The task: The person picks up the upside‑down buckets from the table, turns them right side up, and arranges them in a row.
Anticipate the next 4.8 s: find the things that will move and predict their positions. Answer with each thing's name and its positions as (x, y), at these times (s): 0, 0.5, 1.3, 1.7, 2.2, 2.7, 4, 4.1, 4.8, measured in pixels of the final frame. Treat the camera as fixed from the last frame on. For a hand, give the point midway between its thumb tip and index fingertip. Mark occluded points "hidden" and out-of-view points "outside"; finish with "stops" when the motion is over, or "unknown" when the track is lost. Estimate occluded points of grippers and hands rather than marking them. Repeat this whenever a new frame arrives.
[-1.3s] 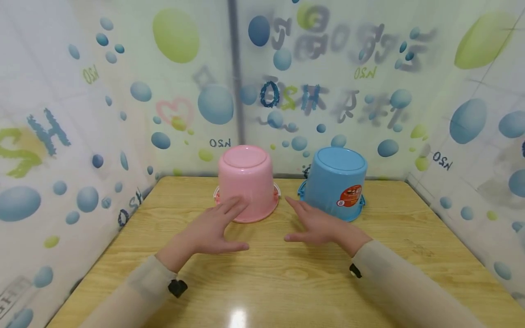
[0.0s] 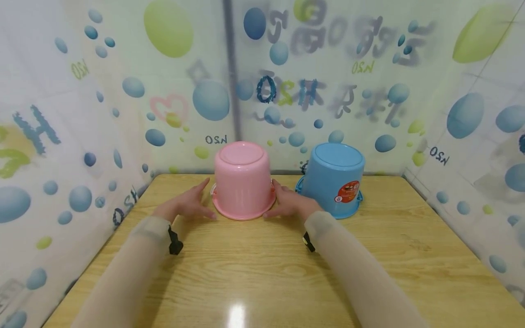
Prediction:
pink plastic bucket: (243, 180) (242, 180) (243, 178) (242, 176) (243, 175) (243, 168) (239, 164) (239, 164) (235, 172)
left hand: (209, 196) (212, 195) (216, 193) (212, 193) (211, 191) (208, 185) (201, 174) (201, 174) (198, 178)
right hand: (262, 196) (261, 195) (261, 192) (259, 191) (262, 189) (263, 184) (259, 171) (258, 172) (264, 178)

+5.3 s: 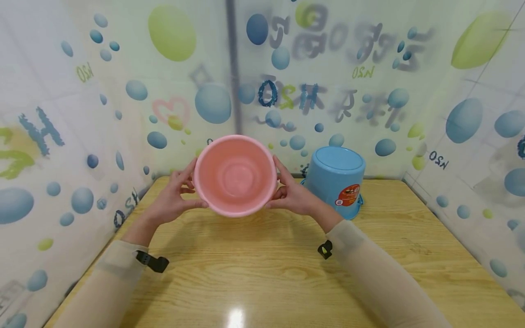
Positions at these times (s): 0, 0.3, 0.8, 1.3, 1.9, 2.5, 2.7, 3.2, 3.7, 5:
left hand: (199, 181) (199, 180) (199, 179) (198, 172) (199, 165) (200, 162) (201, 162) (202, 160) (203, 158) (190, 155)
right hand: (266, 179) (266, 179) (265, 177) (263, 172) (263, 161) (263, 158) (263, 158) (263, 157) (263, 155) (268, 152)

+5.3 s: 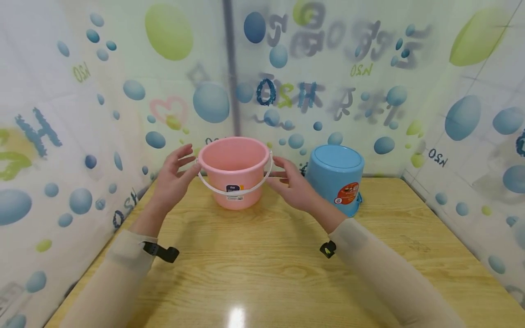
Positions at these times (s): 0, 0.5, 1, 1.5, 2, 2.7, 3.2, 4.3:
blue plastic bucket: (334, 181) (334, 181) (334, 181) (334, 181) (334, 181) (334, 181) (333, 183) (328, 170)
left hand: (192, 154) (225, 170) (267, 199) (297, 213) (301, 201) (300, 195) (303, 195) (298, 185)
right hand: (265, 167) (277, 194) (300, 215) (341, 215) (358, 208) (351, 205) (348, 204) (348, 191)

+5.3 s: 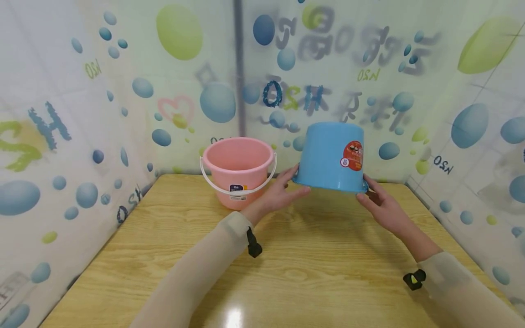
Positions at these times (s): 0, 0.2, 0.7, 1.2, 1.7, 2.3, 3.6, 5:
blue plastic bucket: (332, 159) (332, 158) (334, 165) (337, 170) (330, 170) (329, 173) (329, 181) (327, 183)
left hand: (299, 176) (299, 175) (300, 171) (298, 176) (295, 172) (293, 170) (298, 164) (296, 159)
right hand: (357, 184) (357, 183) (361, 176) (369, 172) (360, 178) (359, 179) (364, 168) (357, 166)

